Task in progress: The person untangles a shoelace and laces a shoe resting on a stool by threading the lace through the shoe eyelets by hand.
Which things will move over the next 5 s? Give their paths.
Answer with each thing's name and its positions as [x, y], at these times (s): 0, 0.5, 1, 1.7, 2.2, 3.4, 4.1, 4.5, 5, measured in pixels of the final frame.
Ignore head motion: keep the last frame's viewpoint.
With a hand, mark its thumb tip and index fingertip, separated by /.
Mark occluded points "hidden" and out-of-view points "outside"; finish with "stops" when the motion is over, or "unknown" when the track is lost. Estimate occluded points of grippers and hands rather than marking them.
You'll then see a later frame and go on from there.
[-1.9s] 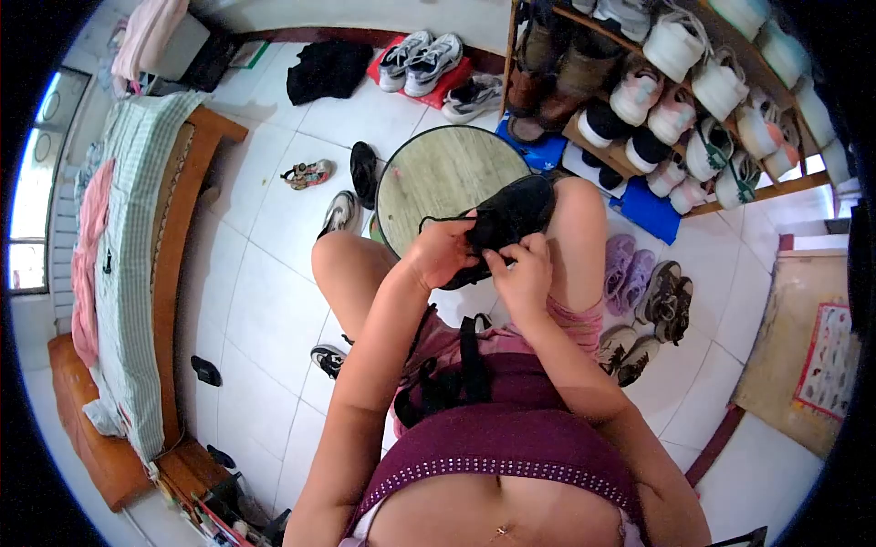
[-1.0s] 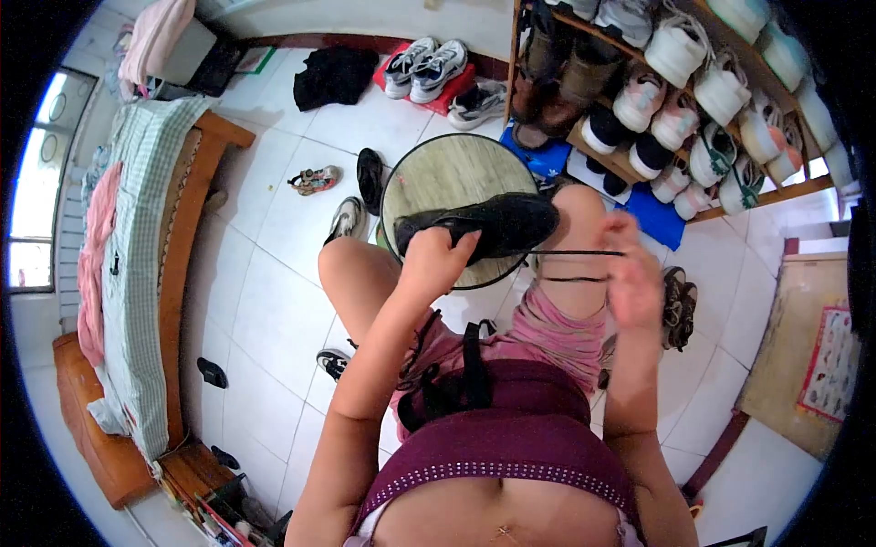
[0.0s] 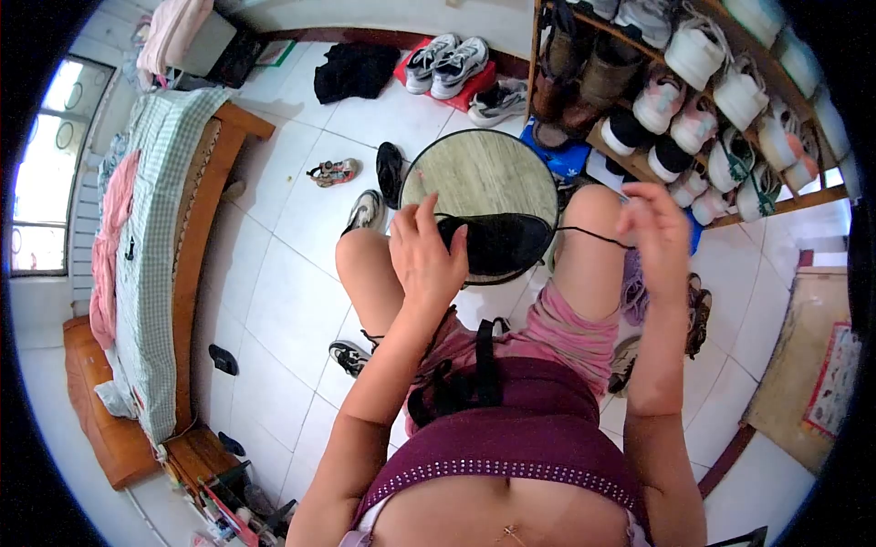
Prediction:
black sneaker: [485, 243] [477, 255] [469, 262] [472, 262] [467, 258] [479, 216] [490, 213] [490, 213] [519, 206]
black shoelace: [580, 232] [491, 231] [466, 252] [466, 228] [460, 223] [463, 269] [448, 268] [565, 283] [612, 238]
left hand: [459, 226]/[430, 207] [458, 248]/[456, 233] [459, 267]/[450, 252] [463, 235]/[458, 225] [455, 223]/[455, 217] [444, 199]/[444, 196] [469, 216]/[464, 216] [535, 309]/[541, 303] [508, 238]/[516, 209]
right hand: [629, 201]/[622, 179] [490, 223]/[486, 218] [490, 249]/[480, 245] [477, 227]/[471, 217] [476, 234]/[470, 210] [640, 446]/[678, 389] [437, 351]/[438, 352] [653, 256]/[619, 227] [664, 248]/[663, 229]

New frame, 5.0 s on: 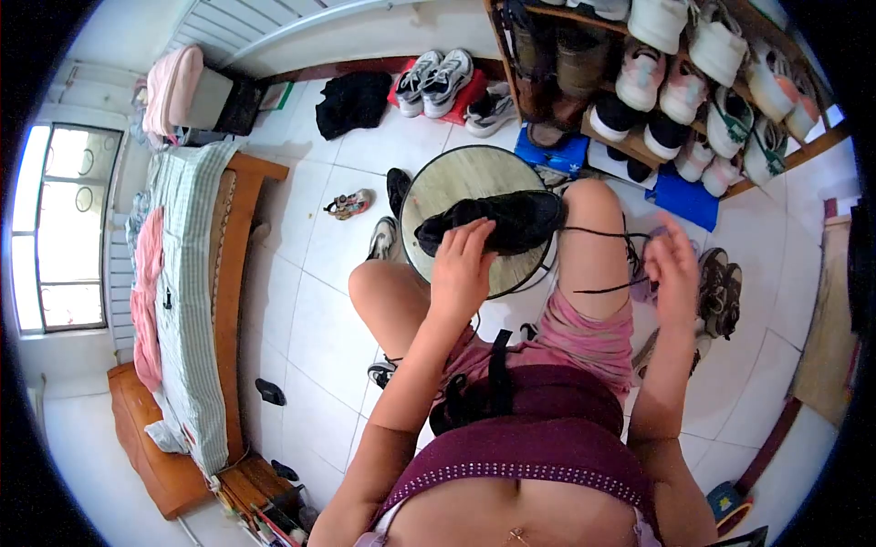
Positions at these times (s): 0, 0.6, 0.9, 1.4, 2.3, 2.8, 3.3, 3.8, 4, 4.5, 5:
black sneaker: [493, 223] [506, 240] [499, 241] [499, 240] [504, 240] [499, 247] [484, 254] [478, 255] [473, 256] [489, 248] [487, 257]
black shoelace: [602, 235] [593, 233] [532, 246] [522, 255] [516, 259] [500, 268] [378, 291] [377, 298] [361, 300] [440, 287] [465, 301]
left hand: [493, 253]/[494, 225] [491, 253]/[482, 245] [493, 259]/[484, 251] [490, 260]/[485, 253] [495, 264]/[499, 257] [475, 263]/[477, 262] [277, 323]/[286, 321] [301, 306]/[282, 304] [422, 286]/[421, 282] [459, 267]/[458, 264] [443, 264]/[446, 280]
right hand: [658, 237]/[656, 216] [650, 258]/[645, 228] [529, 266]/[516, 250] [512, 258]/[518, 256] [513, 260]/[520, 249] [536, 225]/[524, 205] [540, 229]/[517, 211] [534, 231]/[518, 210] [523, 248]/[520, 235] [484, 283]/[488, 271] [498, 290]/[496, 279]

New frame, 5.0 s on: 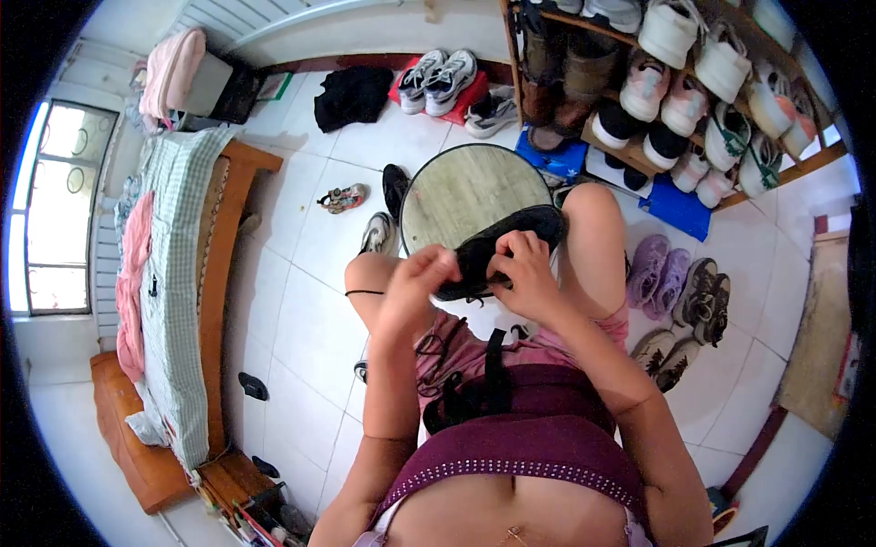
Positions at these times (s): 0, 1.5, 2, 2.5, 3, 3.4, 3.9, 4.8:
black sneaker: [495, 252] [488, 259] [490, 258] [488, 286] [479, 294] [478, 293] [483, 296] [469, 229]
black shoelace: [468, 295] [580, 266] [537, 255] [459, 291] [460, 309] [459, 307] [468, 279] [462, 264]
left hand: [451, 256]/[452, 273] [451, 285]/[442, 277] [445, 275]/[454, 248] [456, 315]/[456, 309] [454, 317]/[453, 310] [455, 315]/[452, 308] [460, 293]/[461, 282] [430, 230]/[427, 228]
right hand: [501, 286]/[500, 275] [758, 239]/[749, 212] [553, 232]/[543, 220] [487, 284]/[479, 282] [474, 302]/[467, 299] [476, 304]/[469, 300] [475, 276]/[466, 267] [578, 286]/[608, 291]

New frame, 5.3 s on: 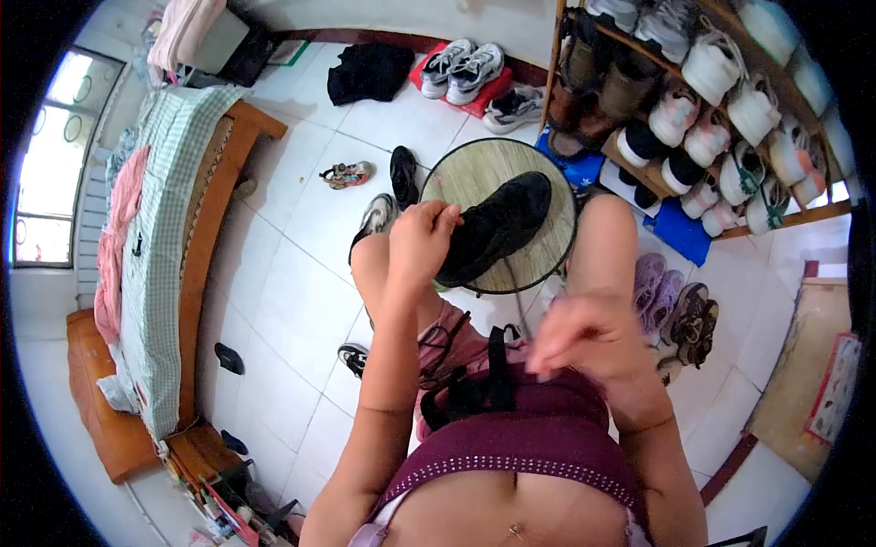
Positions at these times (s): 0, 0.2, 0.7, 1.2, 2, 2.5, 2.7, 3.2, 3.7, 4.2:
black sneaker: [493, 228] [499, 229] [499, 229] [510, 219] [502, 223] [496, 224] [495, 225] [495, 225] [498, 223] [509, 230]
black shoelace: [509, 280] [475, 304] [565, 271] [587, 223] [521, 257] [492, 247] [492, 249] [491, 247] [489, 244] [494, 249]
left hand: [455, 210]/[449, 222] [455, 235]/[450, 246] [487, 306]/[491, 305] [498, 255]/[502, 230] [480, 246]/[471, 240] [478, 246]/[473, 243] [480, 247]/[473, 244] [481, 247]/[475, 242] [478, 244]/[480, 233] [487, 254]/[485, 253]
right hand: [547, 357]/[550, 355] [465, 383]/[454, 369] [610, 241]/[592, 253] [649, 244]/[625, 257] [549, 249]/[548, 215] [503, 248]/[509, 246] [502, 251]/[509, 249] [500, 249]/[507, 247] [496, 246]/[500, 243] [523, 226]/[523, 217]

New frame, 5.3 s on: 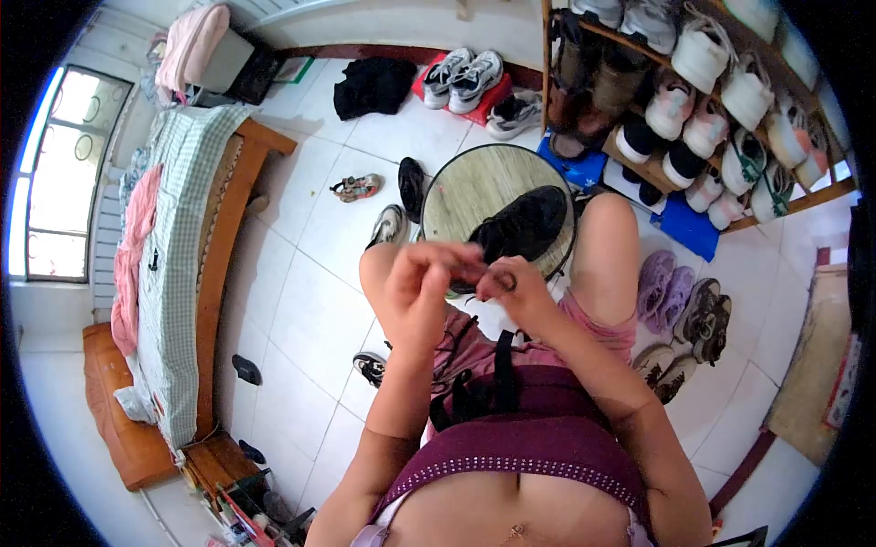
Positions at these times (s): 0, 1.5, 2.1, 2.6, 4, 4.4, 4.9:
black sneaker: [509, 237] [516, 235] [525, 240] [511, 234] [492, 235] stops
black shoelace: [479, 271] [521, 252] [540, 262] [511, 240] [464, 226] stops
left hand: [439, 257]/[448, 262] [488, 268]/[471, 251] [508, 290]/[489, 286] [491, 266]/[487, 259] [472, 252]/[459, 246] [478, 257]/[465, 245] [481, 260]/[459, 241]
right hand: [481, 292]/[486, 288] [542, 263]/[541, 245] [556, 276]/[561, 261] [513, 274]/[509, 262] [492, 253]/[499, 205] [506, 253]/[523, 234] [500, 249]/[515, 231]

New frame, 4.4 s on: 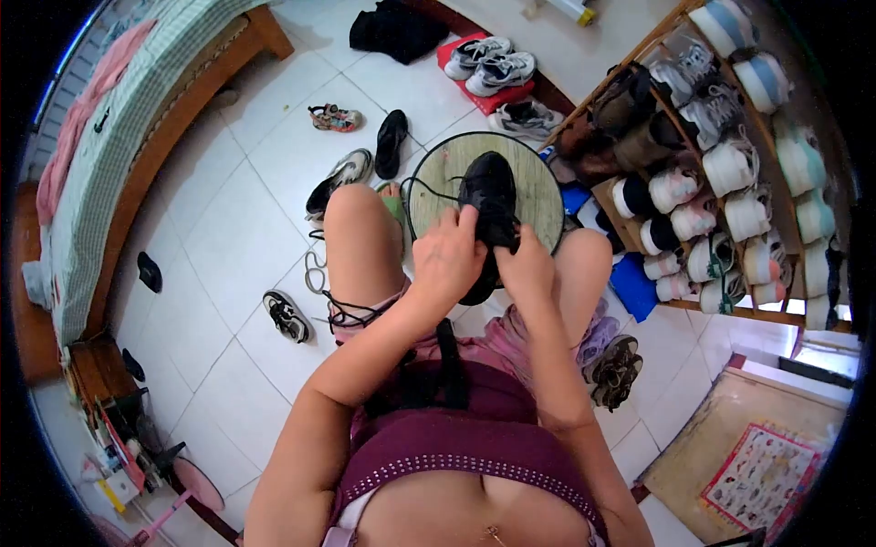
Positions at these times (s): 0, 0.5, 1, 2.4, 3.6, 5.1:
black sneaker: [486, 223] [483, 223] [494, 246] [498, 250] [513, 247] [513, 247]
black shoelace: [472, 205] [470, 208] [480, 233] [545, 218] [520, 226] [521, 235]
left hand: [475, 241]/[470, 225] [471, 244]/[458, 217] [457, 258]/[462, 232] [529, 223]/[523, 211] [504, 215]/[505, 206] [508, 228]/[515, 221]
right hand: [496, 247]/[517, 235] [491, 241]/[512, 229] [515, 276]/[525, 258] [579, 191]/[566, 196] [542, 241]/[541, 240] [536, 250]/[532, 245]

